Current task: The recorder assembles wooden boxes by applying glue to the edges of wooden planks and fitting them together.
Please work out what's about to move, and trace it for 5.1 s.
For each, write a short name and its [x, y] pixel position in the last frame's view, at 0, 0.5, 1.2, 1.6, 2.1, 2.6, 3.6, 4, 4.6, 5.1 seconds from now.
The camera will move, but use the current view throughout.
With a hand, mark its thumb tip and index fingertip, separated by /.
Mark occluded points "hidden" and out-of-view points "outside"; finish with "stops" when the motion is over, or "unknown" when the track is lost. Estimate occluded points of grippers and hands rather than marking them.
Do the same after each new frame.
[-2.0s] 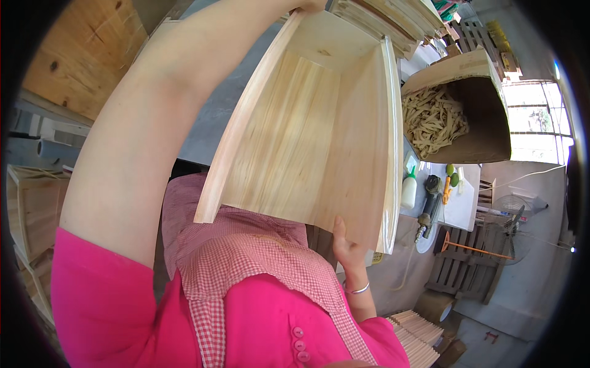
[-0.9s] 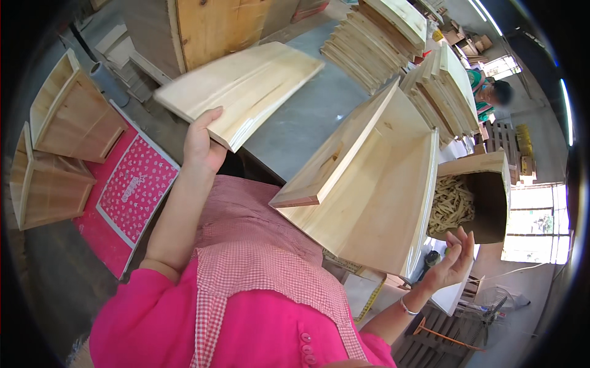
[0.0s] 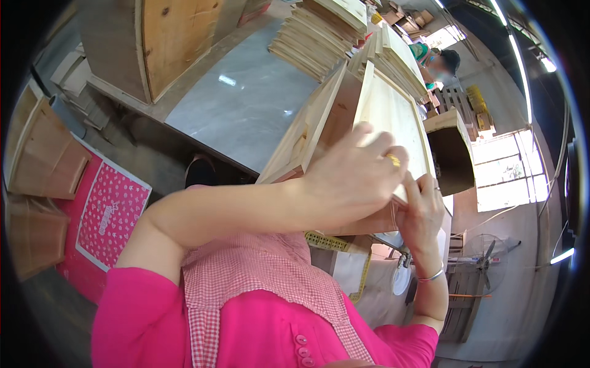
tapered wooden box: [336, 138] [337, 169] [342, 179] [354, 178] [360, 169] [357, 160] [330, 151] [326, 149] [325, 145] [335, 151]
framed wooden side panel: [392, 129] [369, 138] [350, 143] [355, 155] [365, 152] [364, 147] [331, 148] [327, 146] [329, 139] [341, 140]
tan rubber band: hidden hidden hidden hidden hidden hidden hidden [419, 157] [427, 151] [437, 129]
left hand: [381, 188]/[395, 162] [310, 178]/[315, 134] [294, 173]/[306, 139] [292, 167]/[304, 137] [295, 174]/[304, 141] [298, 140]/[302, 113] [323, 98]/[320, 79] [322, 96]/[321, 76] [325, 96]/[323, 76] [339, 101]/[351, 63]
right hand: [410, 196]/[407, 171] [388, 197]/[382, 171] [368, 192]/[368, 176] [363, 193]/[368, 176] [394, 227]/[400, 201] [411, 224]/[407, 191] [384, 163]/[386, 165] [411, 158]/[411, 161] [430, 147]/[431, 150] [425, 131]/[428, 130]

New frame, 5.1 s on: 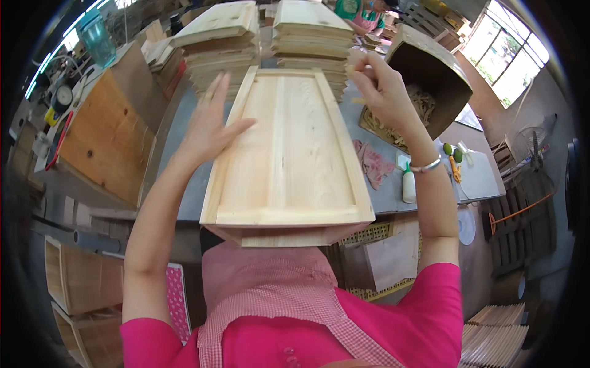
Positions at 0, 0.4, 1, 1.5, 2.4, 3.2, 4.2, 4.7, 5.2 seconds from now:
tapered wooden box: [286, 161] [283, 188] [283, 188] [296, 186] [276, 157] [254, 162] [293, 149] [290, 151] [287, 155]
framed wooden side panel: [286, 147] [284, 161] [284, 161] [293, 152] [274, 143] [251, 155] [293, 149] [289, 151] [288, 143]
tan rubber band: [355, 69] [280, 132] [294, 180] [297, 155] [282, 173] [286, 113] stops
tan rubber band: hidden hidden hidden hidden hidden hidden hidden [404, 83] [391, 67]
left hand: [247, 119]/[231, 77] [185, 167]/[183, 192] [210, 240]/[206, 234] [220, 231]/[223, 219] [356, 211]/[370, 197] [247, 225]/[227, 186] [215, 234]/[208, 204] [212, 233]/[205, 204] [227, 232]/[197, 165]
right hand: [357, 78]/[362, 74] [319, 154]/[328, 142] [381, 234]/[382, 236] [353, 205]/[353, 189] [368, 159]/[372, 157] [354, 114]/[357, 109] [377, 126]/[383, 128] [406, 84]/[408, 84] [384, 59]/[388, 58]

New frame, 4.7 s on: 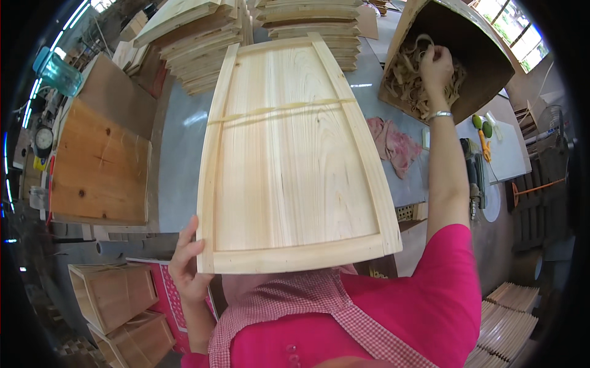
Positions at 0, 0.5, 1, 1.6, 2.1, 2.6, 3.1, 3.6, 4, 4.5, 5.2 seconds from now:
tapered wooden box: [290, 161] [286, 168] [286, 168] [286, 168] [305, 173] [294, 153] [307, 141] [289, 155] [266, 100] [227, 102] [323, 111]
framed wooden side panel: [290, 156] [288, 145] [288, 145] [288, 145] [298, 137] [288, 131] [300, 131] [294, 149] [267, 126] [237, 147] [295, 164]
tan rubber band: [281, 109] [281, 109] [281, 109] [281, 109] [281, 109] [281, 109] [291, 103] [267, 104] [246, 200] [263, 200] [413, 243]
tan rubber band: [423, 44] [411, 31] [290, 279] [305, 157] [311, 166] [306, 197] [321, 197] [294, 264] hidden hidden hidden
left hand: [215, 271]/[201, 242] [226, 284]/[177, 212] [233, 354]/[220, 343] [223, 258]/[232, 248] [236, 253]/[245, 240] [191, 103]/[207, 112] [242, 87]/[237, 102] [164, 53]/[175, 69] [191, 153]/[185, 145] [177, 163]/[186, 154] [372, 30]/outside
right hand: [428, 47]/[429, 47] [404, 23]/[409, 21] [297, 330]/[313, 322] [381, 236]/[385, 239] [373, 233]/[371, 229] [365, 85]/[362, 81] [328, 62]/[340, 75] [379, 6]/[386, 20] [323, 141]/[353, 95] [316, 151]/[357, 105] [327, 108]/[323, 117]

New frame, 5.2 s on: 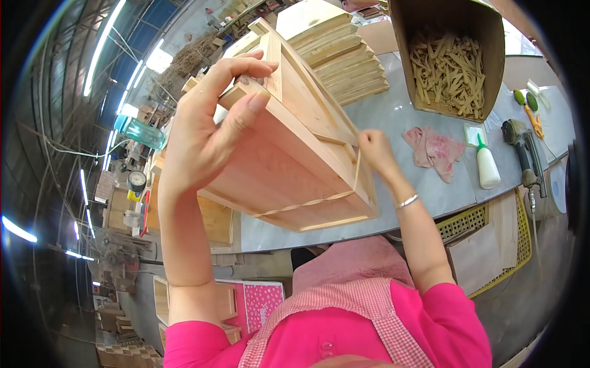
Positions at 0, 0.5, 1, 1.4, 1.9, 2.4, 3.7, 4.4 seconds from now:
tapered wooden box: [286, 143] [248, 169] [234, 164] [236, 183] [286, 156] [274, 140] [287, 126] [283, 129]
framed wooden side panel: [272, 175] [266, 192] [252, 194] [247, 192] [306, 163] [290, 171] [282, 192] hidden
tan rubber band: [304, 204] [263, 223] [250, 233] [246, 226] [308, 198] [282, 208] hidden hidden
left hand: [266, 97]/[266, 72] [272, 94]/[268, 58] [174, 165]/[162, 156] [155, 166]/[157, 153] [282, 137]/[290, 146] [267, 177]/[277, 191] [180, 182]/[172, 167] [207, 80]/[227, 86]
right hand: [359, 131]/[360, 140] [382, 149]/[391, 165] [269, 70]/[266, 64] [270, 38]/[288, 47] [274, 26]/[298, 46] [275, 38]/[294, 56] [298, 87]/[300, 88] [283, 25]/[295, 40]

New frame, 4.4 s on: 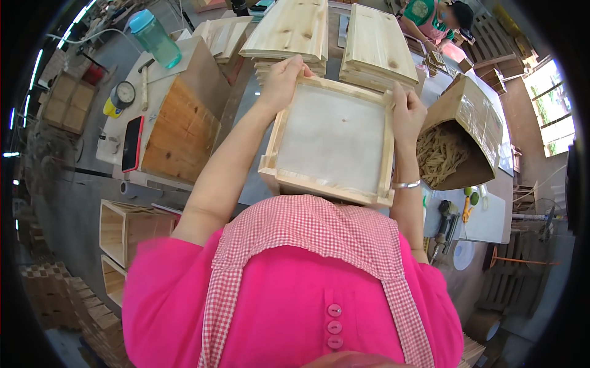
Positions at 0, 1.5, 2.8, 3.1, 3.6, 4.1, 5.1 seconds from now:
tapered wooden box: [332, 143] [313, 138] [277, 153] [280, 148] [292, 138] [303, 143] [299, 142]
framed wooden side panel: hidden hidden [329, 164] [331, 160] [347, 158] hidden hidden
tan rubber band: hidden hidden hidden hidden [448, 141] [452, 142] [427, 128]
left hand: [299, 58]/[310, 76] [264, 64]/[281, 76] [239, 64]/[249, 81] [241, 61]/[251, 79] [254, 59]/[266, 77] [261, 58]/[273, 76] [263, 58]/[277, 79]
right hand: [396, 87]/[391, 101] [366, 74]/[370, 92] [406, 145]/[407, 148] [431, 137]/[430, 136] [452, 140]/[452, 137] [454, 141]/[452, 137] [437, 108]/[435, 107]

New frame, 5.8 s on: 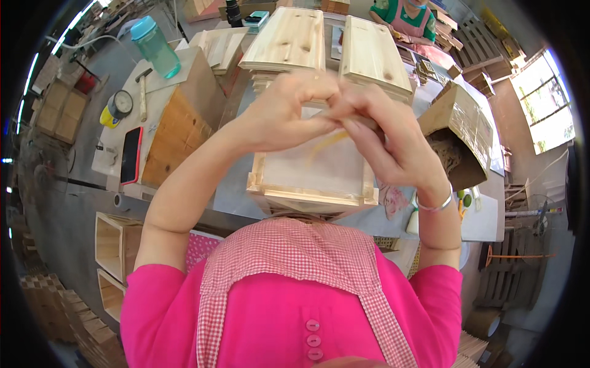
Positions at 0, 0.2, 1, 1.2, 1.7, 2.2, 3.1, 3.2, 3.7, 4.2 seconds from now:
tapered wooden box: [313, 166] [313, 166] [313, 166] [313, 166] [295, 150] [316, 146] [323, 144] [328, 144] [324, 138] [323, 145]
tan rubber band: [327, 143] [320, 154] [319, 159] [321, 153] [320, 168] [320, 183] [374, 133] [377, 129] [381, 138] [308, 170]
left hand: [340, 132]/[351, 100] [292, 153]/[278, 163] [241, 197]/[240, 168] [250, 207]/[244, 159] [257, 177]/[238, 167] [259, 172]/[257, 157] [371, 181]/[353, 174] [372, 180]/[352, 178] [360, 189]/[350, 175] [261, 83]/[253, 75]
right hand: [355, 130]/[342, 112] [351, 161]/[344, 147] [386, 206]/[404, 173] [381, 227]/[390, 172] [372, 198]/[401, 185] [373, 189]/[387, 194] [366, 206]/[371, 188] [369, 207]/[371, 191] [381, 195]/[384, 189] [392, 143]/[385, 133]

